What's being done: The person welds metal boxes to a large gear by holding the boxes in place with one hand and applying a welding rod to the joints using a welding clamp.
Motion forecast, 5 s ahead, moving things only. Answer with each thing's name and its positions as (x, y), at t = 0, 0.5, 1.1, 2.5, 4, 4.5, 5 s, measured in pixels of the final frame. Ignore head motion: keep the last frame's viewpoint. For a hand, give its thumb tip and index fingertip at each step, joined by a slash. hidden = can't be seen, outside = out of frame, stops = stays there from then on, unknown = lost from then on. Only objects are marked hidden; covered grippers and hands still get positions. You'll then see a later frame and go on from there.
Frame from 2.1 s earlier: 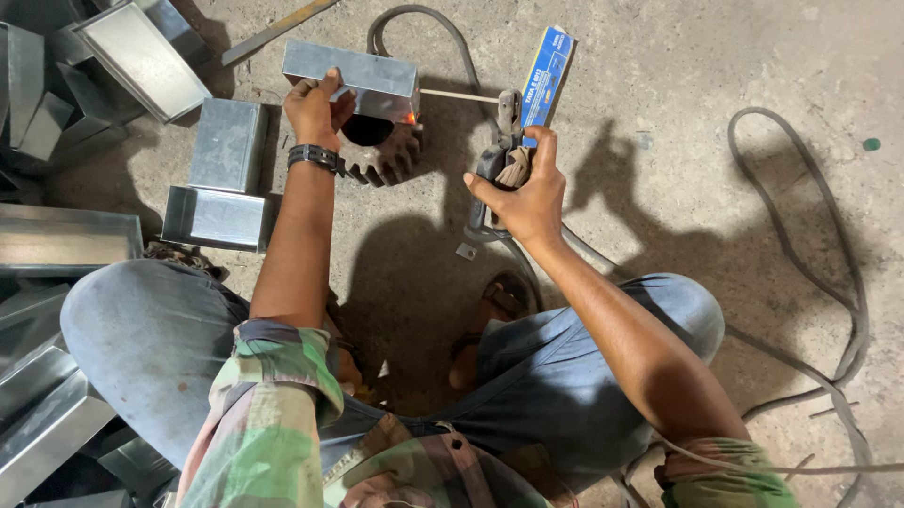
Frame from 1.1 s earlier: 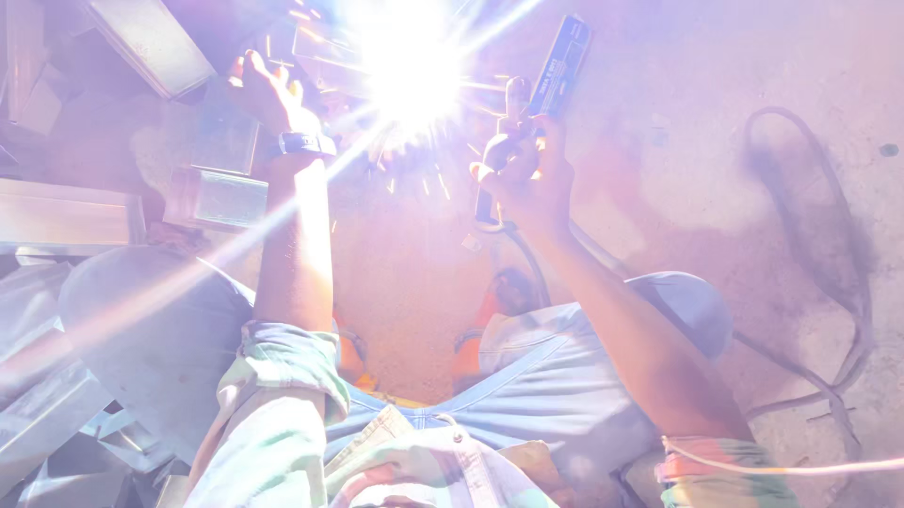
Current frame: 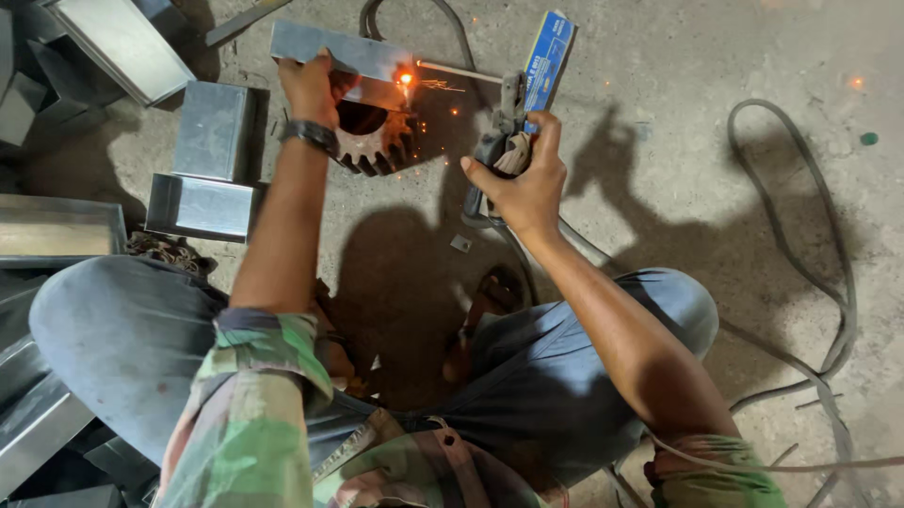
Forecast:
welding clamp with rod: (503, 147) (503, 148) (503, 148) (494, 153) (626, 128) (553, 146) (506, 150)
galvanized metal box: (343, 65) (352, 97) (353, 100) (353, 104) hidden hidden hidden
galvanized metal box: (202, 207) (202, 207) (202, 207) (202, 207) (202, 207) (211, 206) (227, 157)
left hand: (325, 40)/(323, 43) (365, 72)/(364, 69) (345, 133)/(338, 76) (340, 107)/(333, 88) outside (290, 170)/(246, 180) (254, 139)/(240, 146)
right hand: (468, 161)/(525, 120) (471, 163)/(530, 123) (472, 163)/(526, 120) (461, 167)/(511, 121) (615, 117)/(663, 116) (535, 136)/(585, 122) (479, 159)/(532, 130)

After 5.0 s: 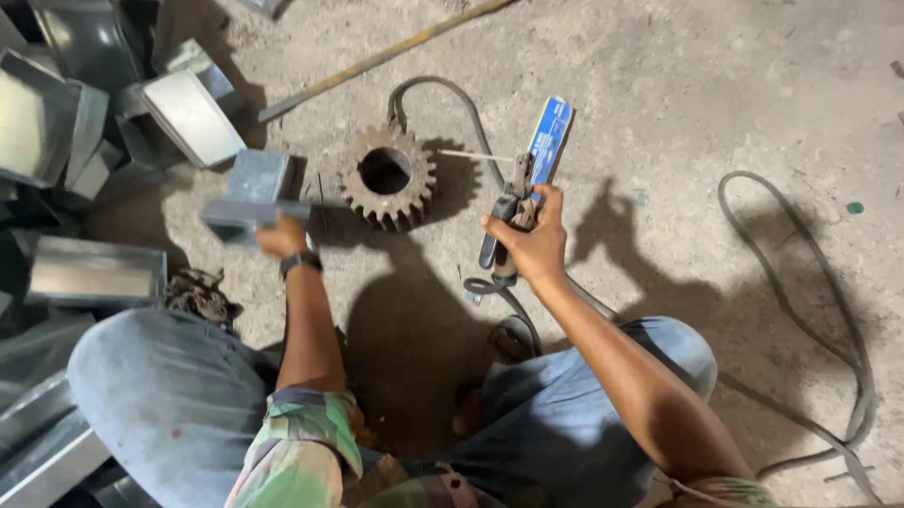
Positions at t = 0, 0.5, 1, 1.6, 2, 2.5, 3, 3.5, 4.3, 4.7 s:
welding clamp with rod: (510, 212) (506, 213) (493, 212) (494, 212) (491, 211) (507, 201) (504, 204) (500, 205) (496, 212) (495, 212)
galvanized metal box: (254, 222) (373, 141) (369, 144) (369, 144) (369, 144) (369, 145) (372, 164) stops
left hand: (276, 204)/(262, 210) (400, 141)/(390, 136) (298, 168)/(289, 171) (273, 166)/(259, 168) (278, 165)/(263, 168) (337, 139)/(329, 142) (368, 131)/(366, 130) (390, 152)/(389, 145) (296, 81)/(295, 73) (303, 81)/(290, 69)
right hand: (485, 220)/(532, 193) (476, 225)/(527, 193) (466, 226)/(514, 188) (466, 225)/(509, 190) (463, 226)/(506, 190) (481, 212)/(526, 180) (475, 215)/(525, 183) (473, 218)/(522, 181) (470, 226)/(513, 188) (470, 228)/(504, 191)

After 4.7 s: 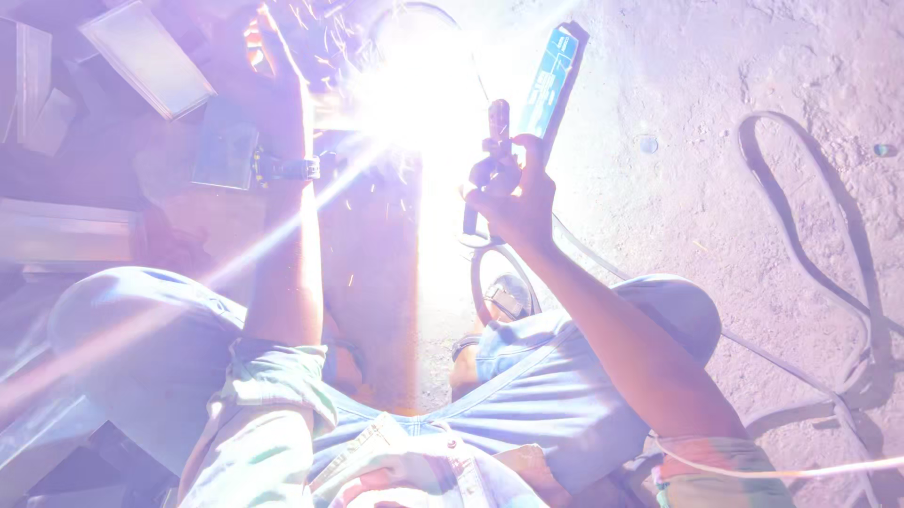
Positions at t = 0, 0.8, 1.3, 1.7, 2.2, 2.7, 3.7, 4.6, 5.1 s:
welding clamp with rod: (493, 168) (504, 154) (497, 159) (498, 163) (494, 170) (489, 169) (481, 168) (501, 155) (496, 167)
galvanized metal box: (353, 117) (354, 122) (366, 140) (364, 145) (352, 96) (345, 93) (345, 93) (350, 77) (361, 124)
left hand: (268, 11)/outside (368, 137)/(353, 69) (378, 188)/(378, 163) (340, 102)/(347, 112) (331, 81)/(338, 87) (265, 82)/(260, 87) (217, 79)/(198, 80) (329, 49)/(324, 43) (381, 99)/(373, 95)
right hand: (465, 186)/(503, 145) (468, 164)/(526, 126) (466, 173)/(523, 131) (465, 175)/(524, 135) (462, 185)/(513, 140) (458, 187)/(506, 140) (453, 190)/(496, 143) (468, 170)/(526, 131) (465, 181)/(519, 137)

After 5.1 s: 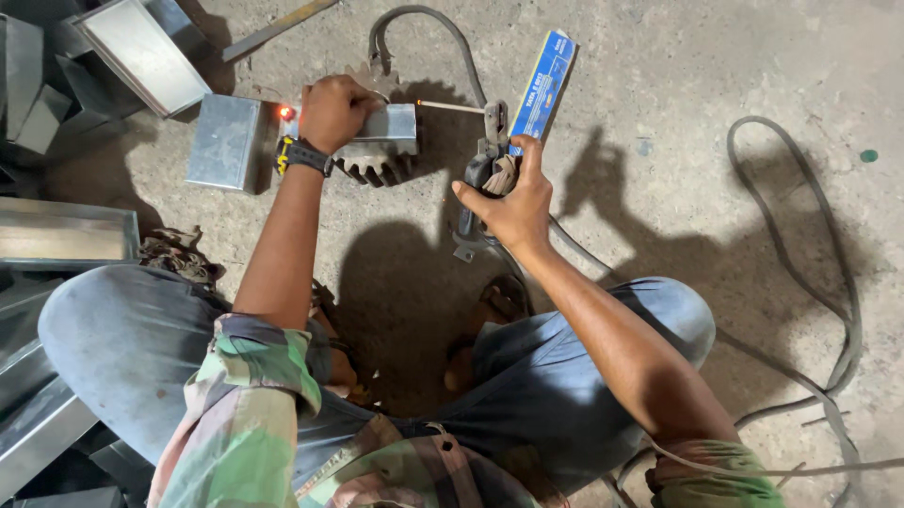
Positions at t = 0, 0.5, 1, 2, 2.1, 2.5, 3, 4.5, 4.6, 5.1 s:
welding clamp with rod: (489, 169) (479, 168) (482, 169) (507, 144) (515, 143) (548, 139) (566, 157) (559, 157) (560, 157) (541, 161)
galvanized metal box: (356, 127) (346, 128) (346, 128) (346, 128) (345, 127) (350, 174) hidden hidden hidden hidden
galvanized metal box: (225, 143) (225, 143) (225, 143) (225, 143) (225, 143) (225, 143) (225, 143) (219, 91) (230, 68) (371, 92)
left hand: (376, 103)/(369, 99) (294, 28)/(289, 31) (245, 9)/(237, 11) (352, 87)/(333, 57) (358, 140)/(353, 105) (345, 179)/(363, 154) outside (244, 66)/(171, 37) (251, 40)/(184, 8) (320, 62)/(316, 60)
right hand: (459, 183)/(511, 140) (452, 185)/(500, 138) (457, 189)/(492, 144) (473, 151)/(531, 118) (478, 147)/(540, 118) (517, 138)/(576, 119) (545, 154)/(599, 130) (534, 158)/(586, 129) (533, 158)/(587, 130) (514, 170)/(570, 138)

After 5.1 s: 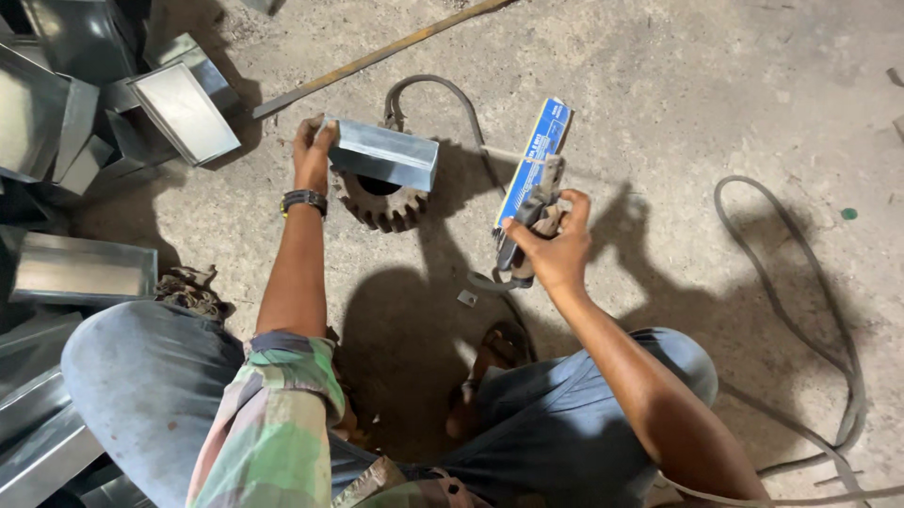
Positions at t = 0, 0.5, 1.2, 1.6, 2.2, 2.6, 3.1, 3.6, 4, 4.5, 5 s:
welding clamp with rod: (533, 216) (501, 220) (496, 216) (498, 214) (492, 213) (491, 211) (504, 204) (507, 214) (496, 215) (492, 219) (493, 222)
galvanized metal box: (381, 154) (386, 148) (386, 148) (386, 148) (386, 148) (386, 148) (376, 153) (381, 172) stops
left hand: (334, 126)/(330, 123) (281, 130)/(265, 127) (244, 126)/(221, 115) (243, 126)/(223, 118) (237, 125)/(219, 122) (257, 126)/(242, 121) (361, 145)/(340, 135) (382, 147)/(381, 142) (390, 157)/(391, 151) (347, 89)/(344, 90) (340, 83)/(334, 87)
right hand: (508, 224)/(558, 197) (475, 235)/(521, 195) (471, 232)/(515, 190) (473, 231)/(513, 191) (468, 232)/(507, 190) (465, 230)/(506, 188) (474, 220)/(524, 183) (478, 226)/(528, 191) (470, 232)/(516, 192) (467, 236)/(509, 194) (469, 241)/(503, 201)

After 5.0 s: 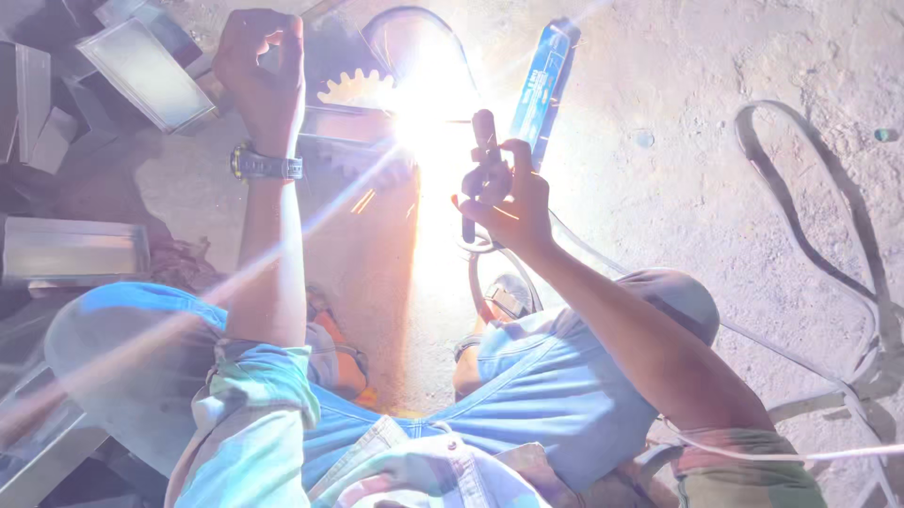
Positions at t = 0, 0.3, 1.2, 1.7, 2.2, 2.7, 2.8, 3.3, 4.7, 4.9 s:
left hand: (295, 24)/(289, 30) (289, 24)/(285, 24) (298, 18)/(289, 25) (290, 20)/(285, 23) (292, 20)/(285, 20) (291, 18)/(284, 23) (292, 17)/(283, 23) (293, 14)/(284, 26) (354, 134)/(361, 94) (354, 136)/(362, 94)
right hand: (460, 198)/(494, 151) (457, 193)/(497, 145) (456, 191)/(499, 140) (461, 184)/(505, 136) (455, 191)/(497, 142) stops

